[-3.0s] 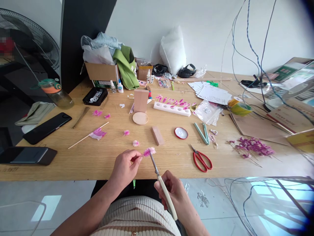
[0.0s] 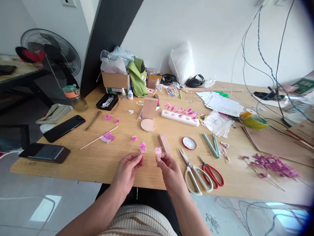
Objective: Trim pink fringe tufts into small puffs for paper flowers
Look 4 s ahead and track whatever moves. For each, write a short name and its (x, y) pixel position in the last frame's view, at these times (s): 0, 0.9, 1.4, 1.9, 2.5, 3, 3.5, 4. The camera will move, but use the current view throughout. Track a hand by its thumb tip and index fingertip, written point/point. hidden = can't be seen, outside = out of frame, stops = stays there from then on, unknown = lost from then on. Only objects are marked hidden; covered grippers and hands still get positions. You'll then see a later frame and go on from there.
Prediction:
magenta fringe tuft: (143, 147) (122, 140) (97, 136) (122, 137) (133, 140) (128, 136) (130, 139) (132, 140)
pale pink fringe tuft: (158, 151) (142, 151) stops
pale pink fringe tuft: hidden (131, 138) (106, 138) (128, 141) (139, 143) (134, 138) (134, 143) (134, 146)
left hand: (143, 156)/(142, 156) (119, 145)/(118, 147) (99, 142)/(100, 144) (120, 144)/(122, 147) (133, 147)/(134, 150) (129, 145)/(128, 145) (129, 149)/(128, 149) (130, 149)/(128, 151)
right hand: (156, 157)/(157, 159) (130, 133)/(131, 137) (115, 122)/(119, 126) (118, 147)/(123, 149) (133, 147)/(136, 153) (140, 151)/(141, 150) (160, 162)/(161, 166) (160, 167)/(160, 171)

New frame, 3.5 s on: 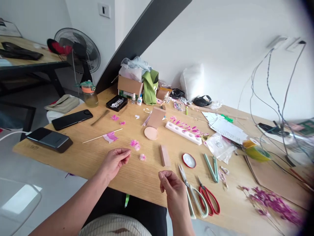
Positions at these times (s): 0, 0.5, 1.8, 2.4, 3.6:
magenta fringe tuft: (134, 143) (135, 145) (136, 144) (137, 143) (139, 151)
pale pink fringe tuft: (137, 147) (136, 151) (138, 148) (140, 147) (141, 155)
left hand: (132, 153)/(130, 153) (132, 153)/(130, 154) (134, 149)/(131, 152) (137, 147)/(133, 150) (136, 154)/(133, 157)
right hand: (160, 173)/(159, 177) (158, 178)/(158, 183) (147, 182)/(147, 188) (140, 158)/(137, 160) (156, 175)/(153, 172)

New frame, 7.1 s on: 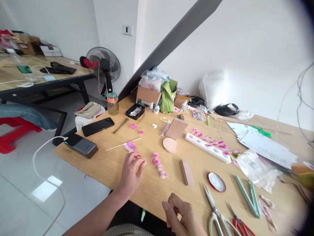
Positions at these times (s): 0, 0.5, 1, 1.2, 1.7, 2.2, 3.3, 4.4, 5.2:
cream-handled scissors: (217, 216) (217, 216) (217, 216) (217, 216) (217, 216) (217, 216) (217, 216) (217, 220) outside
magenta fringe tuft: (156, 162) (156, 162) (156, 162) (156, 162) (156, 162) (158, 153) (157, 153) (158, 146) (189, 172)
left hand: (144, 162)/(146, 163) (139, 158)/(143, 159) (145, 161)/(147, 165) (149, 163)/(150, 166) (151, 162)/(152, 166) (165, 165)/(161, 167) (167, 163)/(161, 167) (165, 158)/(162, 157) (194, 188)/(189, 187)
right hand: (164, 200)/(171, 221) (177, 198)/(174, 198) (182, 197)/(179, 195) (179, 193)/(177, 192) (179, 197)/(176, 194) (161, 168)/(156, 168) (162, 170)/(162, 180) outside/(225, 226) outside

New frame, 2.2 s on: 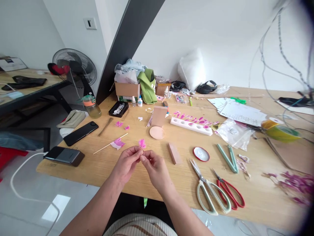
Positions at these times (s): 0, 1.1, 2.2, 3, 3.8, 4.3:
cream-handled scissors: (206, 184) (206, 184) (203, 185) (204, 217) (198, 213) (197, 212)
magenta fringe tuft: (142, 143) (141, 143) (140, 137) (169, 153) (171, 162) (170, 163)
left hand: (144, 151)/(142, 154) (145, 150)/(142, 155) (145, 145)/(143, 145) (170, 164)/(168, 164) (172, 174)/(168, 174) (171, 175)/(167, 175)
right hand: (141, 155)/(139, 156) (143, 157)/(146, 166) (211, 198)/(210, 187) (195, 229)/(213, 230) (190, 228)/(212, 228) (190, 229)/(212, 229)

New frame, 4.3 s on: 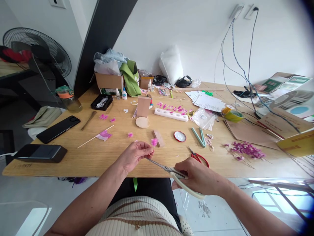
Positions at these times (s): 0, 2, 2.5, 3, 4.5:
cream-handled scissors: (176, 174) hidden hidden (171, 165) (151, 158)
magenta fringe tuft: (154, 142) (174, 156) stops
pink fringe tuft: (130, 135) (130, 135) (130, 135) (126, 125) (132, 136)
left hand: (155, 150)/(152, 151) (162, 157)/(165, 159) (126, 140)/(126, 138) (129, 133)/(126, 134) (133, 145)/(131, 143)

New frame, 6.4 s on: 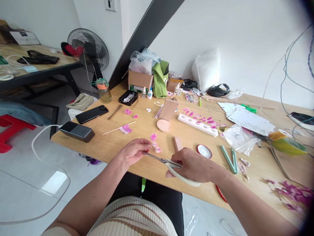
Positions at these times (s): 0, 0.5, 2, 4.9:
cream-handled scissors: (172, 166) (174, 184) (211, 162) (180, 133)
pink fringe tuft: (153, 137) (144, 134) (158, 139) (150, 135)
left hand: (153, 147)/(150, 146) (146, 142)/(142, 140) (154, 142)/(155, 144) (98, 118)/(101, 102)
right hand: (165, 172)/(184, 173) (173, 193)/(178, 190) (206, 169)/(208, 170) unknown

